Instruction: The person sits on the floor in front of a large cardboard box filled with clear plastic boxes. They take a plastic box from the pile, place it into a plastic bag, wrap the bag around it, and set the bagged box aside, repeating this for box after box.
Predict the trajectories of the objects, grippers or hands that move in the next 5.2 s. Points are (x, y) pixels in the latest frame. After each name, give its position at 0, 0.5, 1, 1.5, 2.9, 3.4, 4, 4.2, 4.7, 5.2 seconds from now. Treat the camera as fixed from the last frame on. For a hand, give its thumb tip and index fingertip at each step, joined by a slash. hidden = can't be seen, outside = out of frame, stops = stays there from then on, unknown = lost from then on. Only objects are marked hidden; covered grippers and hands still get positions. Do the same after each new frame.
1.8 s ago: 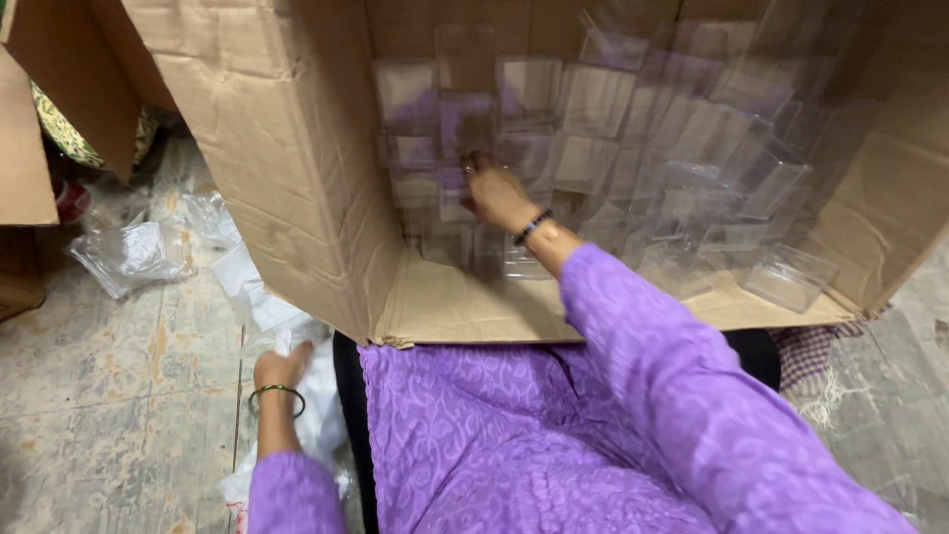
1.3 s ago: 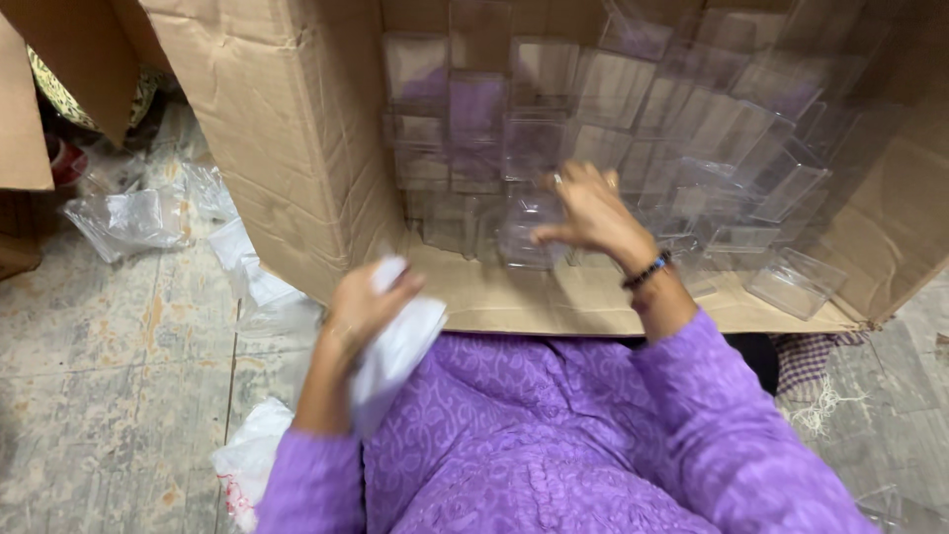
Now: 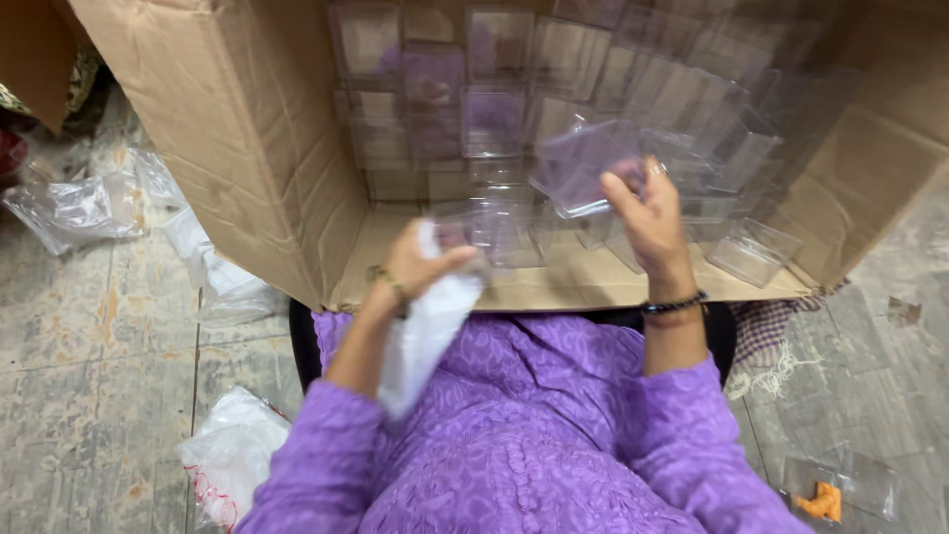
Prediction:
white translucent plastic bags: (430, 326) (455, 327) (473, 359) (434, 329) (496, 252) (496, 318) (468, 384) (466, 395) (459, 443) (466, 428)
clear plastic box: (584, 168) (576, 218) (561, 291) (523, 274) stops
clear plastic box: hidden (644, 244) (644, 244) (640, 250) (622, 308) (605, 286) (519, 300) (516, 312) (496, 367) (500, 350)
left hand: (471, 254)/(440, 230) (501, 262)/(477, 231) (523, 288)/(530, 290) (478, 257)/(461, 257) (590, 213)/(572, 140) (581, 256)/(575, 262) (521, 337)/(517, 243) (519, 355)/(516, 256) (503, 423)/(490, 314) (514, 396)/(493, 295)
right hand: (606, 180)/(609, 181) (576, 221)/(555, 227) (570, 298)/(565, 273) (646, 289)/(641, 275) (612, 336)/(637, 307) (650, 301)/(646, 265) (533, 353)/(558, 285) (534, 364)/(555, 291) (511, 427)/(529, 353) (512, 405)/(524, 322)

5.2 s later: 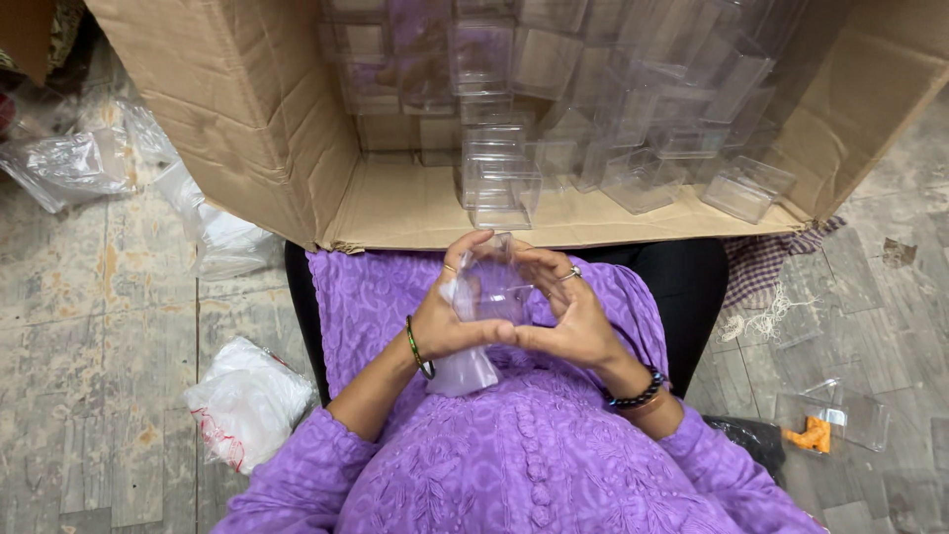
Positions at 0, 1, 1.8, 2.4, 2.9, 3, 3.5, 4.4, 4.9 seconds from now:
white translucent plastic bags: (460, 360) (446, 354) (442, 309) (478, 298) (490, 303) (491, 304) (490, 317) stops
clear plastic box: (492, 286) (479, 280) (468, 296) (488, 294) (499, 301) (501, 303) (499, 318) (489, 317) (485, 325)
left hand: (506, 329)/(484, 233) (491, 314)/(475, 242) (443, 234)/(443, 217) (481, 253)/(469, 267) (497, 248)/(494, 246) (501, 247)/(494, 255) (494, 246)/(489, 272) (489, 255)/(492, 255) (494, 249)/(492, 277)
right hand: (504, 336)/(515, 258) (491, 331)/(501, 269) (479, 314)/(478, 257) (525, 251)/(522, 256) (543, 232)/(533, 242) (549, 229)/(537, 241) (536, 239)/(527, 250) (517, 247)/(510, 262) (517, 253)/(514, 258)

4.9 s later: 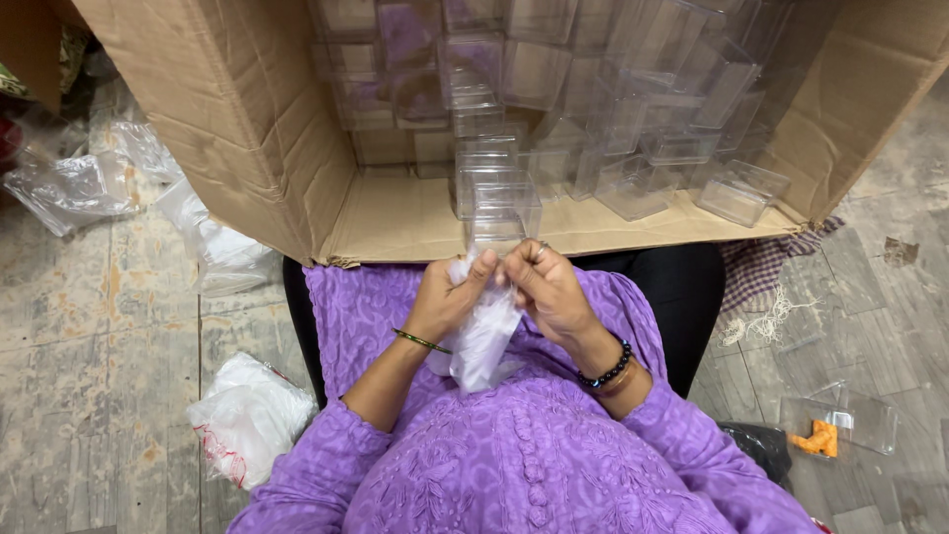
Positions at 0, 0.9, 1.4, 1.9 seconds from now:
white translucent plastic bags: (482, 326) (480, 274) (439, 334) (272, 408)
clear plastic box: (485, 334) (52, 263) stops
left hand: (489, 259)/(489, 286) (463, 225)/(471, 233) (417, 285)/(443, 278) (227, 332)/(247, 331)
right hand: (512, 263)/(509, 267) (542, 218)/(542, 237) (485, 248)/(482, 251) (451, 293)/(458, 290)

